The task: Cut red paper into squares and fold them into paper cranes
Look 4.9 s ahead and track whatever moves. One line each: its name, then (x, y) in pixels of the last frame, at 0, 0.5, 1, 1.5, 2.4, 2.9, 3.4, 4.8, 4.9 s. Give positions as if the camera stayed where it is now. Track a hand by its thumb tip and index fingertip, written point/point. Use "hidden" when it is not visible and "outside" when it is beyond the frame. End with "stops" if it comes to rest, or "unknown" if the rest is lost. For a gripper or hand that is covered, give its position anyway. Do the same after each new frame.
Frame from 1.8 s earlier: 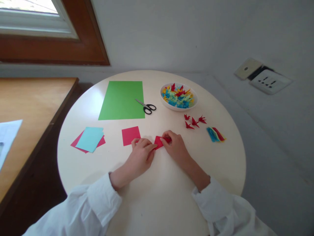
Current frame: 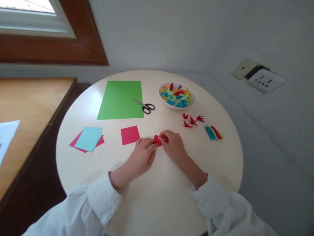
left hand: (154, 150)/(161, 145) (154, 150)/(160, 146) (155, 151)/(160, 146) (153, 151)/(160, 145) (154, 153)/(160, 144) (150, 153)/(159, 145) (141, 158)/(153, 148) (149, 149)/(154, 140) (150, 150)/(155, 140)
right hand: (160, 137)/(160, 139) (160, 137)/(160, 139) (160, 137)/(159, 139) (160, 137)/(159, 139) (175, 133)/(170, 131) (165, 148)/(157, 143) (157, 155)/(155, 147) (165, 147)/(161, 148) (164, 147)/(161, 149)

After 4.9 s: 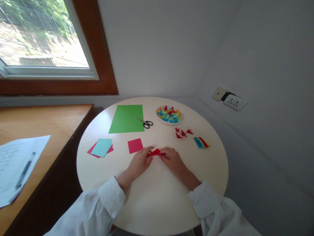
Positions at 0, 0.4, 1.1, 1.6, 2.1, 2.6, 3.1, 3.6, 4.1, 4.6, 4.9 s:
small red origami paper: (156, 152) (154, 145) (150, 111) (149, 114) (150, 114) (150, 115) (152, 112) stops
left hand: (150, 157)/(154, 148) (153, 144)/(157, 143) (146, 109)/(149, 110) (140, 115)/(147, 112) (145, 115)/(147, 117) (146, 117)/(149, 117) (150, 114)/(148, 117) stops
right hand: (161, 154)/(158, 155) (160, 145)/(155, 147) (155, 114)/(151, 112) (155, 118)/(154, 116) (152, 118)/(154, 117) (151, 118)/(152, 113) (151, 117)/(156, 108) (150, 116)/(154, 107) (152, 112)/(155, 107) (154, 111)/(156, 110) (154, 111)/(156, 111)

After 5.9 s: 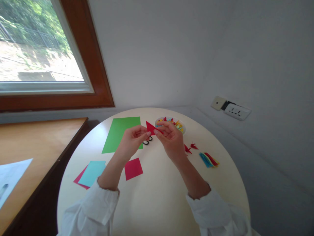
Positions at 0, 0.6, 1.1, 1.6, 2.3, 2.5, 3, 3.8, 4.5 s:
small red origami paper: (151, 128) (152, 130) (152, 131) (153, 132) (153, 134) (154, 136) (154, 137) (149, 138) (150, 135)
left hand: (154, 133)/(150, 136) (155, 135)/(153, 140) (155, 137)/(152, 142) (153, 134)/(150, 137) (153, 135)/(149, 138) (154, 134)/(151, 138) (156, 136)/(154, 139) (152, 133)/(149, 137) (153, 134)/(149, 130)

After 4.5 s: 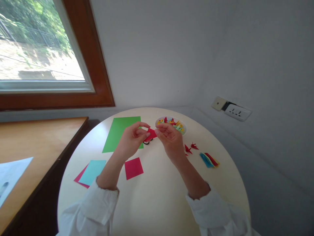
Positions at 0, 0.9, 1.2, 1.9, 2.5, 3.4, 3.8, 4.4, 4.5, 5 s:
small red origami paper: (151, 134) (156, 129) (156, 131) (156, 130) (157, 129) (160, 131) stops
left hand: (154, 133)/(150, 129) (154, 132)/(152, 130) (154, 131)/(152, 131) (154, 132)/(153, 133) (151, 131)/(150, 132) (154, 134)/(154, 135) stops
right hand: (155, 131)/(156, 127) (156, 134)/(157, 125) (154, 136)/(153, 129) (154, 133)/(153, 131) (157, 130)/(157, 130) (159, 130)/(159, 130) (159, 130)/(160, 129) (161, 128)/(161, 130) stops

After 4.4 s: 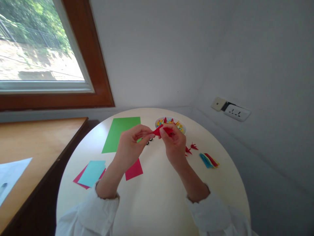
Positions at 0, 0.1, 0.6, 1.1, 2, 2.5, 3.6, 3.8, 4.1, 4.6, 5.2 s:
small red origami paper: (160, 131) (160, 131) (162, 132) (162, 132) (161, 132) (160, 133) (161, 134) (160, 134) (160, 134) (154, 133) (154, 133)
left hand: (154, 135)/(152, 135) (154, 135)/(153, 136) (153, 136)/(153, 137) (158, 136)/(156, 132) (153, 136)/(158, 138) (154, 136)/(159, 138) (152, 136)/(157, 142) (154, 137)/(158, 140) (154, 136)/(157, 141) (154, 135)/(156, 139) (151, 134)/(155, 142)

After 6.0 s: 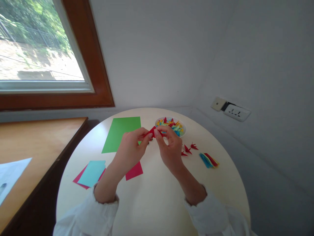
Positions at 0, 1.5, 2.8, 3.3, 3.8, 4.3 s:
small red origami paper: (153, 132) (145, 133) (144, 134) stops
left hand: (152, 134)/(152, 141) (148, 133)/(151, 132) (147, 132)/(147, 134) (148, 131)/(146, 131) (147, 133)/(147, 135) (147, 134)/(147, 135)
right hand: (156, 131)/(154, 132) (152, 134)/(151, 132) stops

